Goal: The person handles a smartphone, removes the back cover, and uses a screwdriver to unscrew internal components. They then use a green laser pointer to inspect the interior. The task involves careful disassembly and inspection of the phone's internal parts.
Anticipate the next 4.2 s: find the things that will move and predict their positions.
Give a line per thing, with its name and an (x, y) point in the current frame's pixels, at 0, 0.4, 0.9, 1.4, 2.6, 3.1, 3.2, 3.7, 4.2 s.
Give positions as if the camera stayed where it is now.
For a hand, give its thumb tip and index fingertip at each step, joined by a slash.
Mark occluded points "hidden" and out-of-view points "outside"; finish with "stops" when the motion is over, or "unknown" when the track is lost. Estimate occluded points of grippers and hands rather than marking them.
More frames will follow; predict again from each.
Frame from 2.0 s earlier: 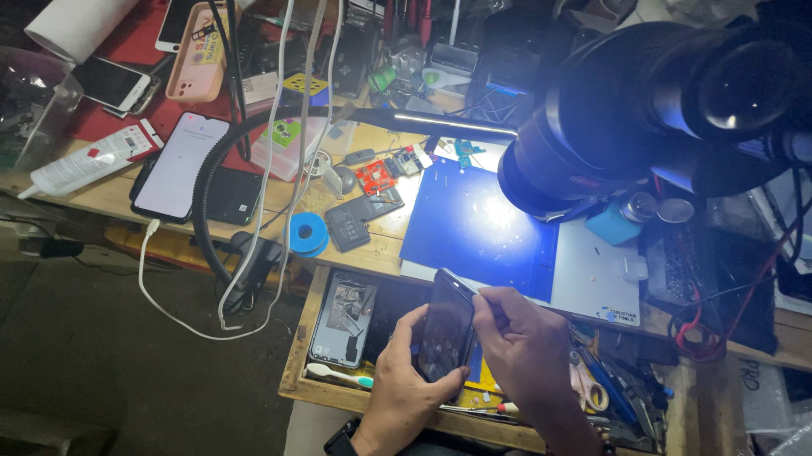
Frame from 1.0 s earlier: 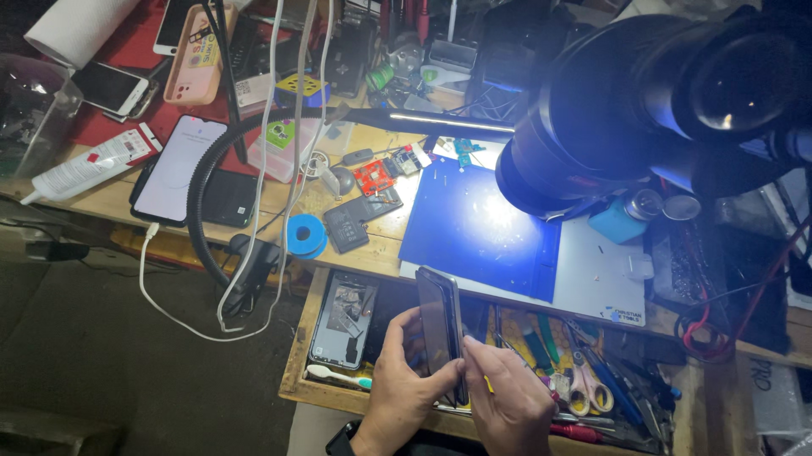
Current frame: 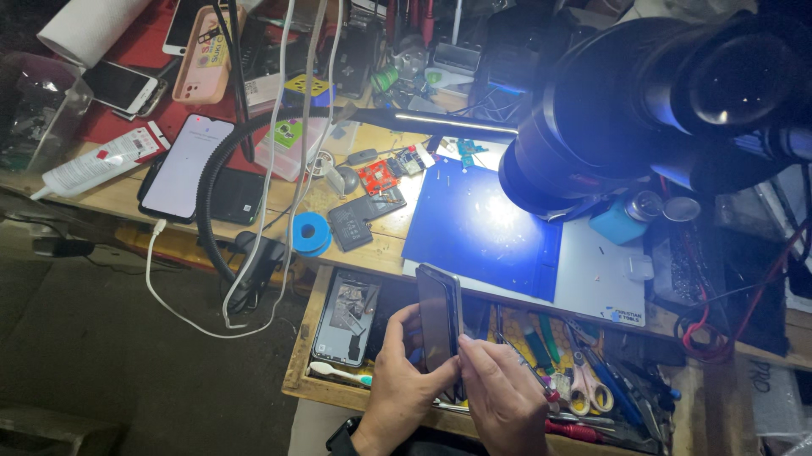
black smartphone without back cover: (439, 329) (440, 330) (442, 331) (436, 329) (437, 326) (439, 325) (440, 325) (441, 325) (456, 329)
left hand: (464, 357)/(430, 307) (465, 360)/(431, 308) (459, 358)/(429, 308) (450, 357)/(427, 303) (443, 338)/(435, 311) (448, 334)/(438, 308) (448, 334)/(440, 310) (448, 336)/(435, 305) (474, 365)/(437, 304)
right hand: (463, 360)/(468, 335) (464, 358)/(468, 335) (467, 391)/(476, 372) (475, 396)/(482, 372) (465, 389)/(474, 366) (463, 388)/(473, 365) (463, 388)/(473, 365) (471, 386)/(477, 359) (480, 349)/(507, 295)

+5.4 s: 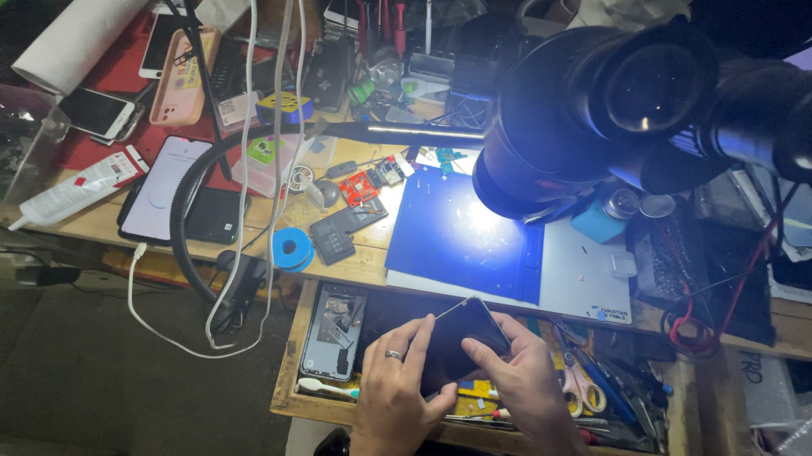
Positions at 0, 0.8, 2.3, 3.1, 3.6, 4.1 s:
black smartphone without back cover: (459, 345) (441, 350) (422, 352) (419, 352) (411, 342) (410, 338)
left hand: (449, 383)/(426, 315) (414, 349)/(370, 314) (430, 351)/(385, 292) (440, 357)/(397, 297) (445, 358)/(395, 297) (443, 351)/(397, 295)
right hand: (468, 343)/(465, 317) (467, 373)/(479, 351) (461, 384)/(463, 369) (444, 356)/(444, 341) (428, 349)/(431, 335) (425, 343)/(428, 329)

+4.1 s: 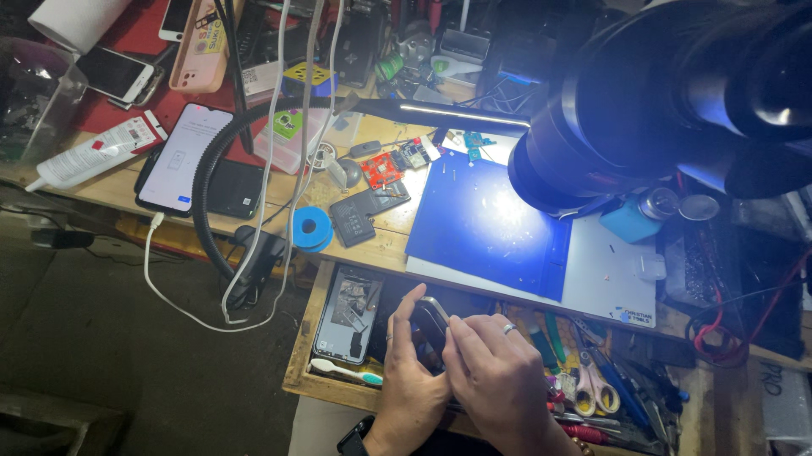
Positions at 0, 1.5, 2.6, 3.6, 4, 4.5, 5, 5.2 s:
black smartphone without back cover: (431, 329) (431, 343) (433, 343) (454, 355) (456, 361) (460, 364) (461, 369) (468, 369)
left hand: (465, 345)/(420, 284) (423, 314)/(409, 290) (423, 312)/(407, 286) (412, 313)/(423, 292) (415, 316)/(423, 296) (435, 328)/(427, 298) (445, 341)/(447, 321) (458, 351)/(461, 328)
right hand: (448, 335)/(452, 321) (466, 381)/(468, 363) (469, 375)/(475, 367) (474, 348)/(465, 330) (468, 356)/(464, 329) (476, 366)/(470, 335) (491, 374)/(482, 344) (498, 376)/(491, 345)

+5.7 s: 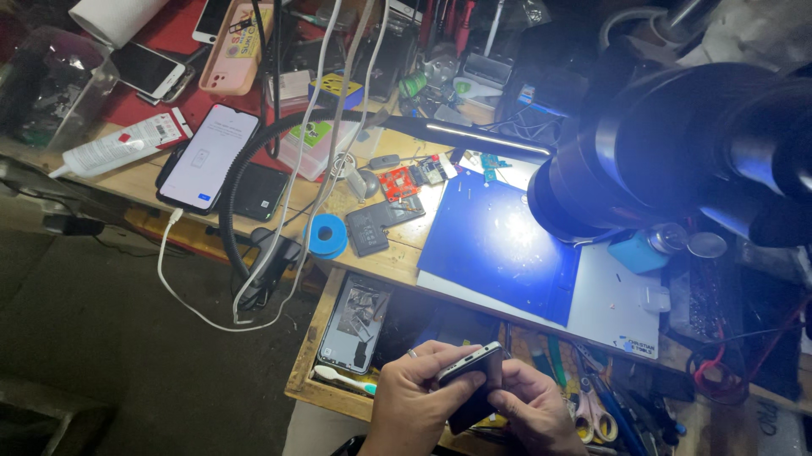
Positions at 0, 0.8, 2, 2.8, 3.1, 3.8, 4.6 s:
black smartphone without back cover: (473, 385) (476, 376) (474, 370) (483, 370) (473, 362) (464, 371) (464, 355)
left hand: (481, 380)/(483, 352) (491, 366)/(491, 338) (432, 354)/(430, 318) (479, 427)/(455, 335) (479, 411)/(443, 334) (487, 399)/(467, 352) (492, 400)/(447, 331)
right hand: (498, 395)/(486, 377) (493, 397)/(471, 375) (522, 388)/(516, 364) (502, 354)/(492, 331) (495, 358)/(497, 327) (495, 374)/(485, 365) (497, 376)/(489, 374)

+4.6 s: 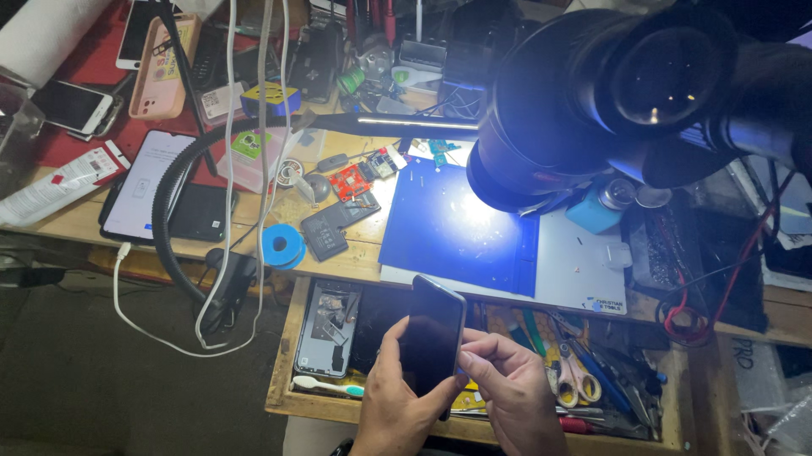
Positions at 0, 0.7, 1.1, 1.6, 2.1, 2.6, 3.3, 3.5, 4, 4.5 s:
black smartphone without back cover: (434, 339) (435, 338) (433, 336) (432, 332) (435, 327) (436, 330) (432, 346) (427, 354) (420, 355) (423, 365)
left hand: (465, 378)/(415, 319) (461, 372)/(411, 313) (459, 372)/(407, 312) (454, 369)/(397, 309) (447, 363)/(393, 302) (450, 370)/(392, 305) (448, 379)/(419, 321) (422, 368)/(446, 332) (392, 358)/(440, 351) (406, 373)/(447, 357)
right hand: (469, 354)/(462, 354) (470, 352)/(460, 348) (470, 353)/(462, 349) (471, 352)/(459, 347) (471, 345)/(458, 338) (469, 346)/(457, 342) (470, 363)/(457, 349) (477, 366)/(470, 349) (409, 431)/(424, 362) (453, 362)/(457, 345)

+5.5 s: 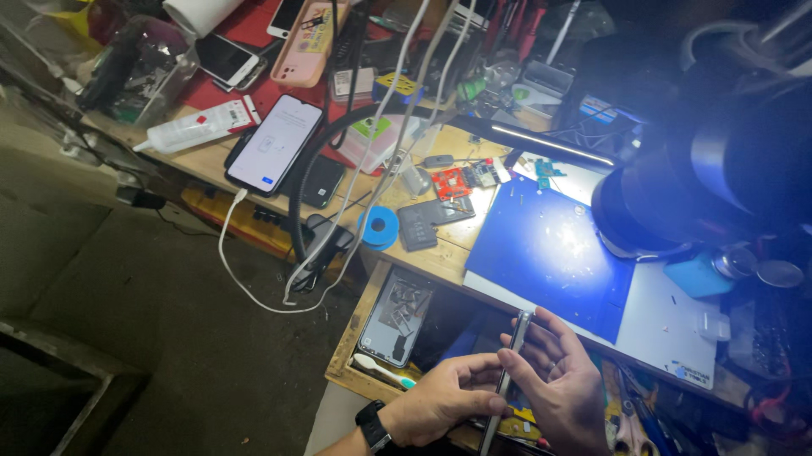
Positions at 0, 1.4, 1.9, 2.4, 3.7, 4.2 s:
black smartphone without back cover: (506, 383) (544, 353) (548, 350) (545, 353) stops
left hand: (502, 402)/(519, 365) (309, 332)/(297, 331) (259, 222)/(253, 175) (266, 220)/(258, 176) (271, 207)/(223, 149) (276, 217)/(229, 160)
right hand: (510, 352)/(536, 311) (537, 337)/(551, 305) (540, 335)/(561, 306) (537, 336)/(558, 307) stops

